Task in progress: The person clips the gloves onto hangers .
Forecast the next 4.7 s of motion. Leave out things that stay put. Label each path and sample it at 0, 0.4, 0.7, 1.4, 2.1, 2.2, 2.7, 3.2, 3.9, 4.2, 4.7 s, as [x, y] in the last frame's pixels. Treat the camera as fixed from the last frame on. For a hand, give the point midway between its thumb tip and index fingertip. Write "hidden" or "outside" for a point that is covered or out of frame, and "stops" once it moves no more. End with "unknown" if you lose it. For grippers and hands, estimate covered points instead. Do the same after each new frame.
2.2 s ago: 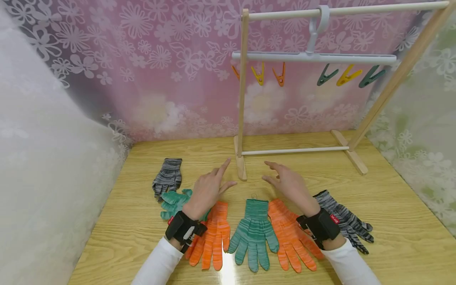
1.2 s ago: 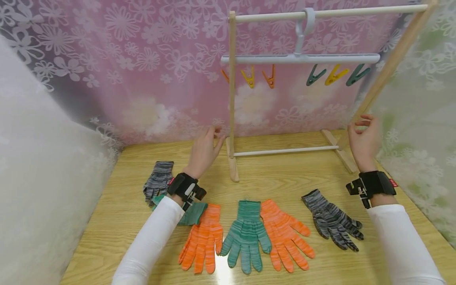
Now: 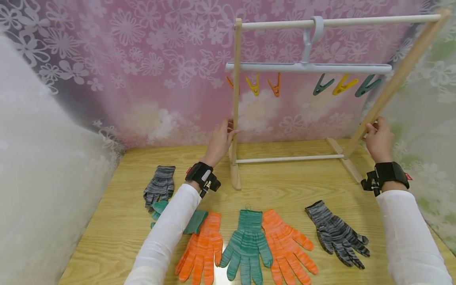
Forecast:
wooden drying rack with white rods: [336, 22] [335, 23] [332, 23] [313, 24] [293, 25] [289, 25] [270, 27] [258, 29] [245, 29] stops
pale blue hanger with colored clips: [305, 67] [304, 68] [302, 69] [284, 69] [265, 71] [262, 71] [243, 74] [233, 75] [221, 78] stops
left hand: [240, 126] [239, 126] [236, 127] [222, 129] [207, 129] [205, 130] [192, 132] [183, 134] [173, 136] stops
right hand: [371, 120] [370, 121] [368, 123] [356, 127] [342, 127] [340, 128] [329, 129] [320, 131] [312, 133] stops

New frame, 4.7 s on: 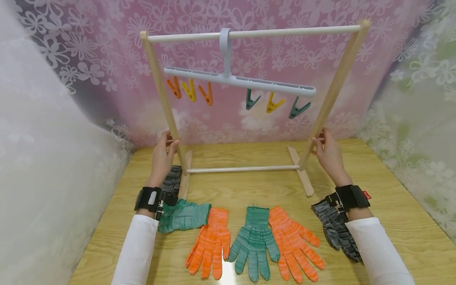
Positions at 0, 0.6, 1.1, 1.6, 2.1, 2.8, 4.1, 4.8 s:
black and grey knit glove: [336, 228] [336, 228] [336, 228] [336, 228] [336, 228] [336, 228] [344, 234] [345, 222]
left hand: [181, 136] [180, 137] [180, 138] [170, 132] [209, 124] [295, 118] [308, 117] [306, 120]
right hand: [317, 133] [316, 133] [316, 133] [321, 133] [334, 146] [344, 163] [330, 209] [337, 195]

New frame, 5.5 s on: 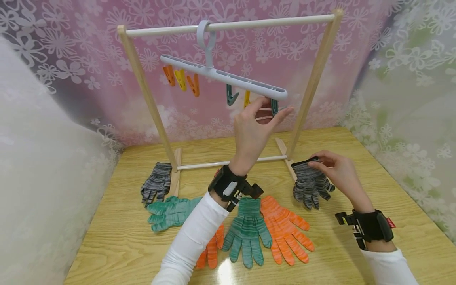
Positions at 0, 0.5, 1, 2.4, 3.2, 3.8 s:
black and grey knit glove: [311, 182] [299, 174] [285, 162] [272, 150] [272, 149] [269, 151]
left hand: [287, 110] [284, 112] [282, 111] [277, 109] [275, 113] [273, 117]
right hand: [312, 162] [302, 154] [291, 142] [284, 124] [281, 120] [278, 129]

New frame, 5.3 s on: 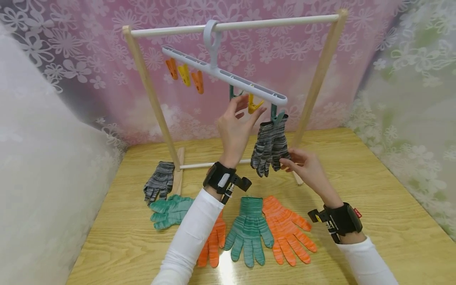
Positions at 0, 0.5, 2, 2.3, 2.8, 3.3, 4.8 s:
orange knit glove: [287, 230] [287, 230] [291, 208] [288, 188] [272, 166] [267, 157] [239, 139]
right hand: [284, 158] [281, 169] [287, 181] [291, 161] [280, 137] [271, 125] [260, 115]

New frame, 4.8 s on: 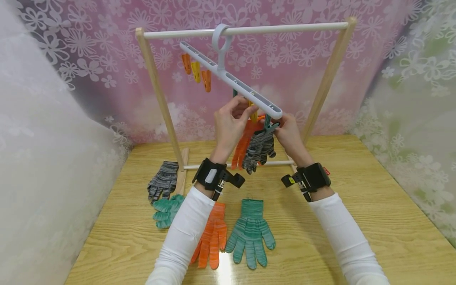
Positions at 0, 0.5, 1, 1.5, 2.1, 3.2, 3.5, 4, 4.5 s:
left hand: [258, 107] [258, 107] [257, 107] [256, 111] [252, 112] [239, 97] [243, 99] stops
right hand: [266, 118] [264, 114] [263, 113] [261, 115] [260, 120] [263, 134] [263, 144] [265, 166] [258, 195]

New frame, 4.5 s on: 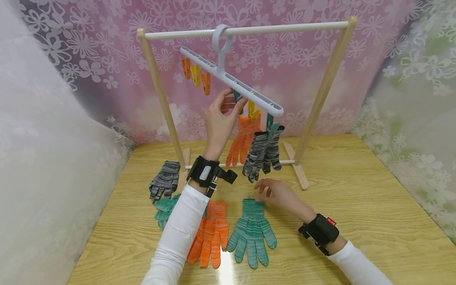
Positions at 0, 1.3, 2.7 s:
green knit glove: [252, 232] [265, 218] [260, 174]
right hand: [259, 194] [272, 196] [269, 142]

